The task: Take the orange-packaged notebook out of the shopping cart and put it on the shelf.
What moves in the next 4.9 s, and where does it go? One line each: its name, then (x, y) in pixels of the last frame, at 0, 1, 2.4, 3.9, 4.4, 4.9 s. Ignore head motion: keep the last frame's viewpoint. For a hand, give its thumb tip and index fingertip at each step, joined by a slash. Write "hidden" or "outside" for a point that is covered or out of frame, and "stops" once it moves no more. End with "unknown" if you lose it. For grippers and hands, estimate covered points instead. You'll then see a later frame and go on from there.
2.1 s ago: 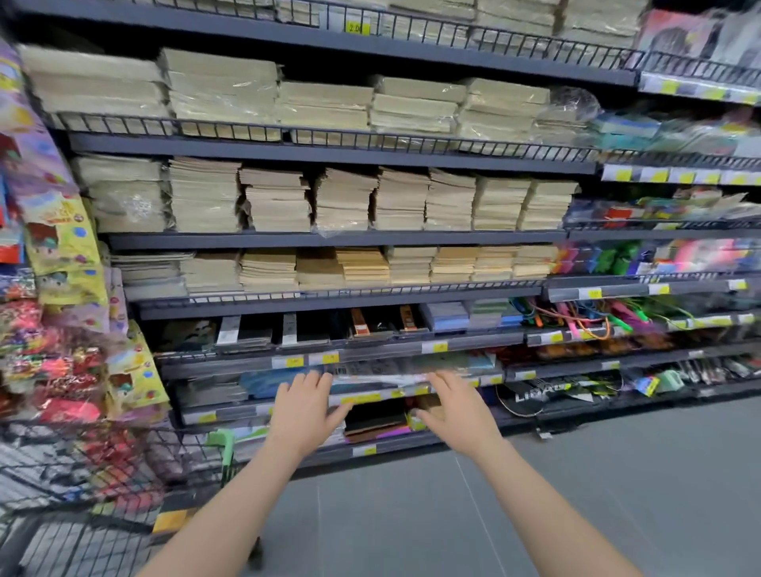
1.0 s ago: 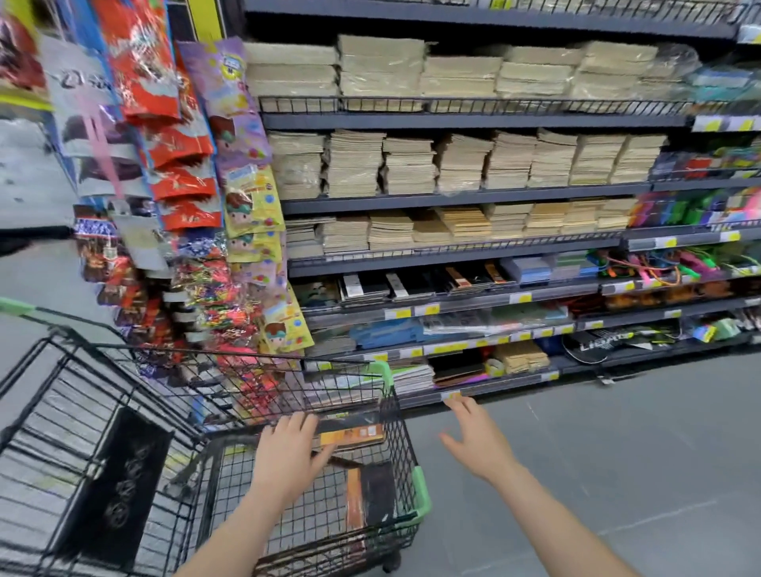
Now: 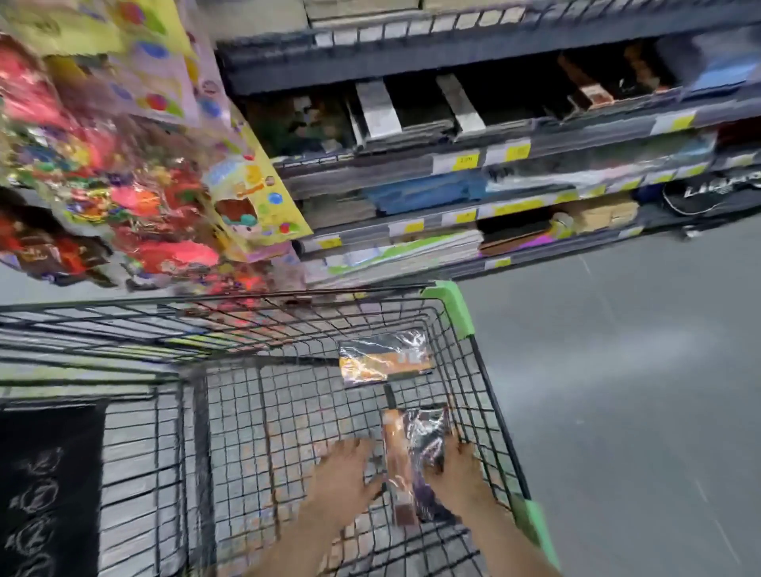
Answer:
small black notebook with orange band: (384, 357) (382, 355) (532, 402) outside outside (692, 79)
large black notebook with brown-orange band: (417, 462) (299, 416) (325, 442) (744, 212) (678, 130) (633, 128)
left hand: (386, 465)/(373, 424) (275, 415)/(260, 369) (283, 425)/(278, 356) (731, 185)/(730, 140) (671, 102)/(649, 72) (622, 118)/(602, 89)
right hand: (418, 467)/(441, 421) (377, 396)/(369, 348) (551, 508)/(586, 395) outside outside (702, 79)/(716, 64)

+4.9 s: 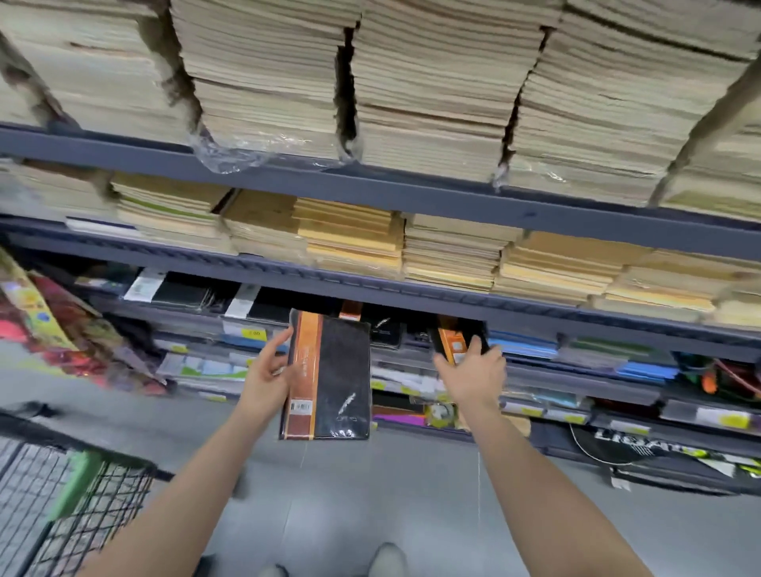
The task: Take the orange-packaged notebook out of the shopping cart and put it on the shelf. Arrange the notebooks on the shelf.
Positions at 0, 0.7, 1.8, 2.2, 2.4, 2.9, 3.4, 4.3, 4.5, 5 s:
small black notebook with orange band: (460, 341) (445, 335) (445, 335) (445, 335) (445, 335) (444, 320) stops
large black notebook with brown-orange band: (327, 376) (369, 379) (363, 320) stops
left hand: (296, 367)/(295, 333) (337, 366)/(333, 331) (358, 403)/(359, 385) (430, 375)/(419, 338) (430, 356)/(412, 326) (427, 336)/(413, 322) (429, 336)/(417, 333) (431, 338)/(419, 336) (432, 340)/(418, 328) (435, 343)/(421, 343)
right hand: (437, 351)/(478, 338) (409, 405)/(407, 389) (433, 384)/(447, 361) (467, 374)/(472, 347) (461, 363)/(468, 339) (463, 344)/(469, 331) (468, 342)/(468, 337) (462, 348)/(472, 328) stops

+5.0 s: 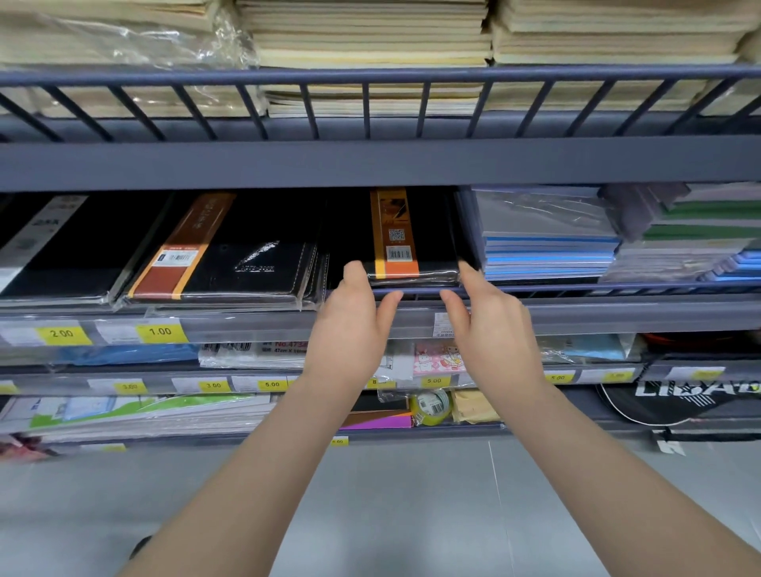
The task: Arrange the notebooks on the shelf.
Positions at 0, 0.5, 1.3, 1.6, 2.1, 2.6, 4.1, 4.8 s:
large black notebook with brown-orange band: (227, 247) (227, 247) (227, 247) (227, 247) (227, 247) (231, 233) (255, 229) (250, 228)
stack of black notebooks with brown-orange bands: (224, 302) (224, 302) (224, 302) (224, 302) (224, 302) (239, 287) (258, 276) (251, 273)
left hand: (395, 284)/(368, 289) (382, 272)/(360, 285) (428, 303)/(386, 231) (332, 285)/(310, 192) (176, 290)/(143, 229) (201, 275)/(162, 232) (220, 282)/(189, 294) (203, 251)/(198, 247)
right hand: (447, 281)/(456, 249) (452, 275)/(454, 255) (475, 294)/(479, 251) (411, 276)/(414, 217) (266, 295)/(279, 237) (281, 259)/(296, 219) (298, 281)/(309, 305) (293, 268)/(326, 223)

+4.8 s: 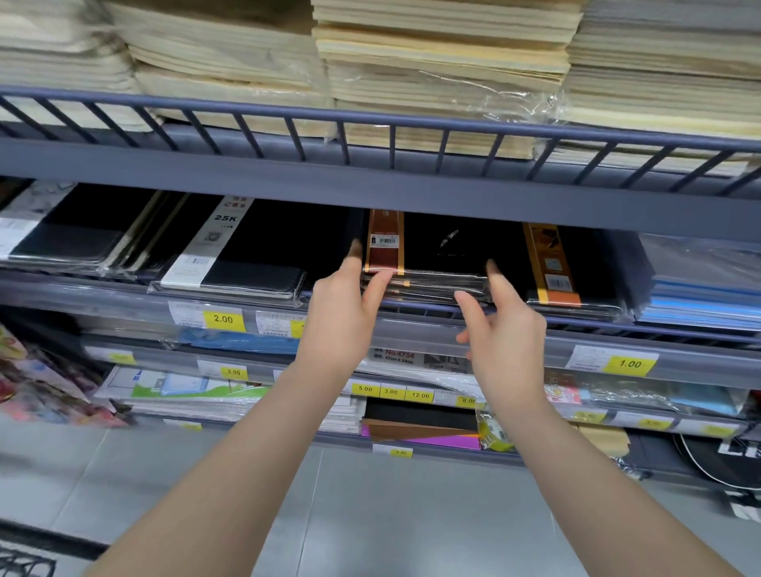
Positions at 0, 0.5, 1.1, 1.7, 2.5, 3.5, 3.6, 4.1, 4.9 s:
black notebook with grey 25K band: (241, 249) (241, 249) (241, 249) (241, 249) (238, 248) (254, 243) (257, 244) stops
left hand: (386, 263)/(368, 256) (393, 293)/(355, 302) (391, 290)/(356, 295) (391, 309)/(337, 257) (207, 283)/(172, 236) (211, 291)/(196, 271) (215, 292)/(194, 277) (214, 302)/(200, 253) outside
right hand: (464, 287)/(493, 249) (467, 294)/(471, 305) (462, 294)/(485, 255) (464, 303)/(493, 258) (265, 284)/(282, 242) (286, 279)/(301, 248) (295, 280)/(307, 251) (286, 287)/(297, 245) (66, 261)/(90, 203)

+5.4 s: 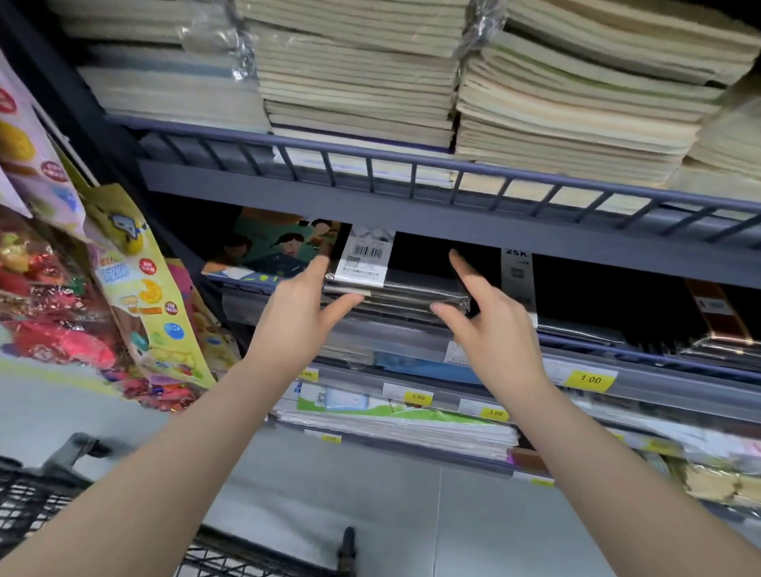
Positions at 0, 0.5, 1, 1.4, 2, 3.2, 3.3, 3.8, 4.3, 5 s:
left hand: (357, 287)/(327, 274) (365, 290)/(316, 304) (367, 282)/(337, 297) (377, 302)/(349, 295) (372, 293)/(332, 302) (376, 271)/(331, 291) (379, 277)/(331, 290) (379, 279)/(332, 293) (379, 276)/(335, 292) (386, 307)/(338, 306)
right hand: (432, 299)/(451, 242) (430, 302)/(464, 320) (438, 295)/(461, 291) (441, 305)/(462, 296) (444, 311)/(465, 293) (453, 285)/(471, 268) (452, 290)/(471, 264) (451, 292)/(468, 299) (463, 279)/(483, 255) (441, 305)/(480, 321)

